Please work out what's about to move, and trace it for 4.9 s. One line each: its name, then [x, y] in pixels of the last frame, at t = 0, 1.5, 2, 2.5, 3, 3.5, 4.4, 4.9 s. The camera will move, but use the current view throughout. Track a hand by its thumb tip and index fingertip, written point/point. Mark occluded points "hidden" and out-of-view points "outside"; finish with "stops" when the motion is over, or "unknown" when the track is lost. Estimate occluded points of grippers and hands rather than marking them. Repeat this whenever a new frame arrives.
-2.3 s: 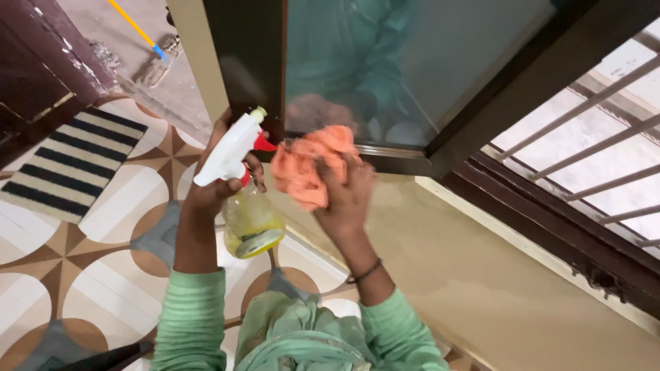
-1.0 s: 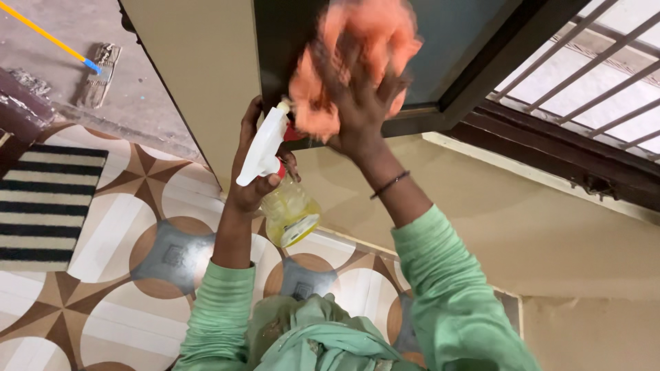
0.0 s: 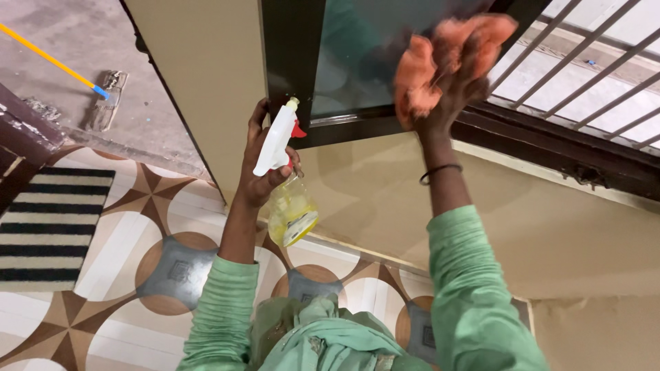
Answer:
spray bottle with yellow liquid: [287, 185] [276, 187] [278, 194] [276, 193] [275, 191] [274, 186] [274, 181] [271, 186]
orange cloth: [445, 64] [348, 105] [454, 55] [478, 68] [457, 92] [461, 89] [365, 118] [329, 128]
left hand: [291, 168]/[288, 115] [274, 181]/[247, 103] [273, 193]/[246, 114] [270, 198]/[273, 139] [263, 200]/[270, 140] [265, 194]/[271, 134] [262, 182]/[270, 127] [262, 183]/[263, 150]
right hand: [419, 70]/[451, 43] [334, 118]/[329, 112] [451, 49]/[476, 21] [427, 68]/[473, 52] [415, 96]/[453, 78] [422, 94]/[468, 95] [327, 138]/[361, 110] [299, 158]/[308, 128]

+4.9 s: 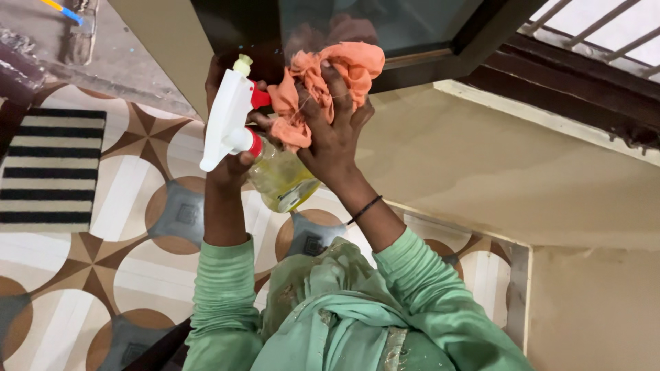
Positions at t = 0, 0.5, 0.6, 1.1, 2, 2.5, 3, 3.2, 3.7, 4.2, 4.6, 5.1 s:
spray bottle with yellow liquid: [262, 155] [253, 170] [255, 172] [277, 177] [278, 176] [273, 177] [276, 176] [279, 174] [273, 174] stops
orange cloth: [325, 88] [418, 80] [418, 82] [377, 100] [335, 121] [411, 102] [439, 104] [429, 105] [412, 97] [335, 109] [351, 108] [431, 90]
left hand: [250, 153]/[252, 113] [235, 176]/[240, 105] [236, 177]/[241, 103] [264, 183]/[245, 103] [274, 180]/[230, 87] [263, 181]/[260, 109] [269, 177]/[234, 83] [271, 172]/[234, 82] [267, 175]/[234, 83] [256, 171]/[263, 109] [259, 177]/[234, 83] [264, 175]/[231, 81]
right hand: [291, 123]/[300, 88] [385, 98]/[403, 73] [387, 98]/[404, 72] [345, 118]/[360, 95] [317, 147]/[329, 117] [370, 114]/[396, 88] [411, 106]/[434, 89] [386, 113]/[409, 92] [389, 102]/[411, 83] [318, 121]/[330, 98] [342, 112]/[341, 102] [410, 89]/[426, 76]

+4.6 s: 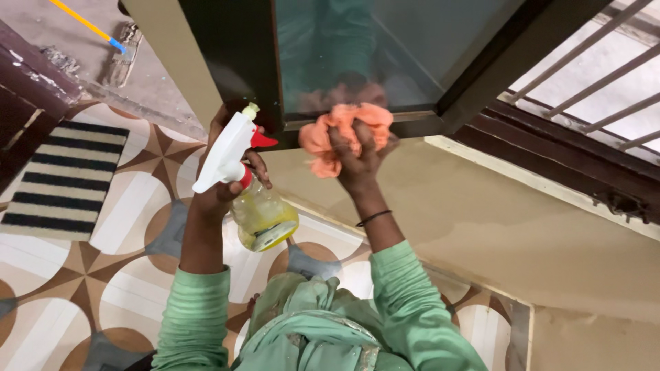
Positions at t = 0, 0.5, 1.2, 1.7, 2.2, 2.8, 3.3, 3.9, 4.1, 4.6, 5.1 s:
orange cloth: [344, 136] [421, 126] [304, 147] [429, 130] [316, 140] [385, 133] [418, 129] [372, 138] [399, 132] [457, 87] [322, 126]
left hand: [237, 188]/[232, 102] [242, 186]/[230, 100] [237, 187]/[222, 102] [251, 188]/[235, 103] [253, 191]/[242, 104] [244, 190]/[230, 104] [244, 188]/[231, 101] [251, 187]/[239, 103] [248, 189]/[237, 103] [247, 193]/[239, 105] [248, 184]/[238, 98]
right hand: [337, 140]/[335, 129] [402, 124]/[416, 113] [298, 156]/[291, 141] [423, 133]/[443, 114] [286, 155]/[305, 131] [357, 137]/[383, 116] [398, 127]/[414, 117] [363, 132]/[383, 115] [387, 130]/[403, 113] [362, 125]/[407, 102] [311, 159]/[310, 124]

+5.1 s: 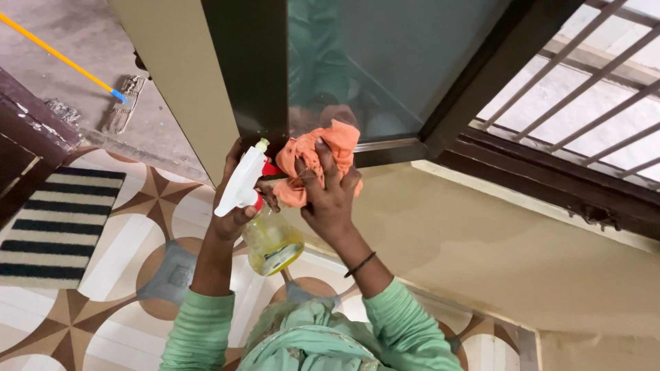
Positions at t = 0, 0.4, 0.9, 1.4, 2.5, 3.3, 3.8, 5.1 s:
spray bottle with yellow liquid: [261, 214] [258, 213] [269, 221] [264, 224] [268, 229] [266, 230] [265, 230] [258, 215]
orange cloth: [319, 160] [411, 152] [313, 174] [408, 158] [327, 115] [316, 93] [443, 76] [309, 122]
left hand: [252, 213]/[242, 137] [249, 213]/[237, 137] [254, 219]/[244, 156] [250, 219]/[258, 179] [255, 232]/[236, 162] [257, 224]/[253, 166] [249, 223]/[256, 178] [245, 214]/[254, 175]
right hand: [309, 191]/[308, 158] [385, 166]/[401, 146] [303, 198]/[300, 172] [376, 174]/[393, 150] [297, 147]/[303, 118] [295, 119]/[295, 90] [379, 94]/[427, 68] [303, 144]/[285, 137]

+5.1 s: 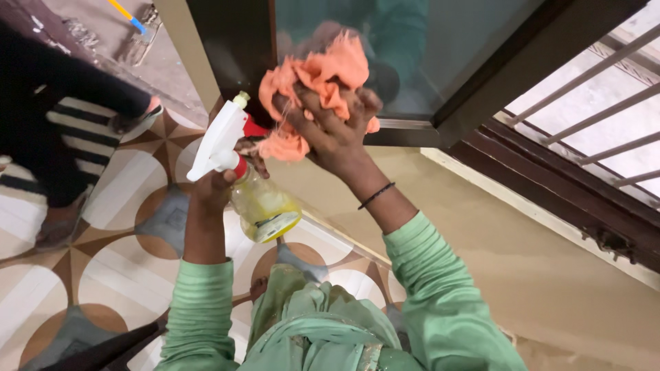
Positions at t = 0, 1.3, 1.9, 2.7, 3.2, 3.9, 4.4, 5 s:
spray bottle with yellow liquid: [247, 180] [238, 163] [242, 165] [233, 159] [231, 158] [240, 161] [242, 166] [245, 171]
orange cloth: [315, 93] [424, 35] [451, 21] [362, 7] [360, 25] [326, 83] [462, 40] [385, 23]
left hand: [233, 177]/[250, 140] [228, 160]/[258, 101] [239, 163]/[264, 117] [227, 158]/[259, 115] [229, 156]/[260, 117] [238, 153]/[248, 88] [241, 155]/[258, 109] [246, 159]/[255, 106]
right hand: [305, 115]/[286, 104] [384, 50]/[422, 36] [424, 18]/outside [320, 22]/outside [331, 31]/[338, 24] [311, 84]/[321, 69] [399, 29]/[424, 10] [339, 30]/[351, 7]

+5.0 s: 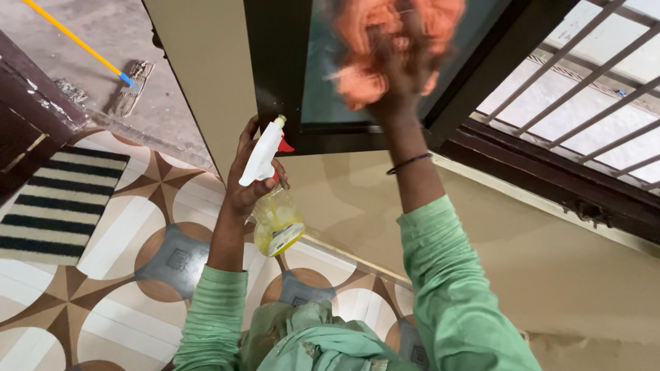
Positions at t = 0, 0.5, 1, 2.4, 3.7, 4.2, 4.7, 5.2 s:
spray bottle with yellow liquid: [272, 193] [275, 191] [270, 191] [271, 195] [273, 192] [281, 197] [289, 200] [293, 206]
orange cloth: [395, 43] [361, 96] [453, 52] [354, 62] [379, 136] [336, 150] [417, 143] [347, 153]
left hand: [275, 181]/[273, 130] [273, 178]/[261, 117] [270, 182]/[261, 120] [269, 186]/[253, 118] [273, 184]/[270, 130] [282, 185]/[261, 125] [290, 189]/[263, 123] [295, 194]/[261, 130]
right hand: [351, 53]/[364, 32] [325, 106]/[327, 92] [407, 66]/[420, 50] [309, 94]/[335, 63] [358, 147]/[365, 134] [311, 165]/[329, 143] [390, 149]/[409, 137] [325, 169]/[338, 146]

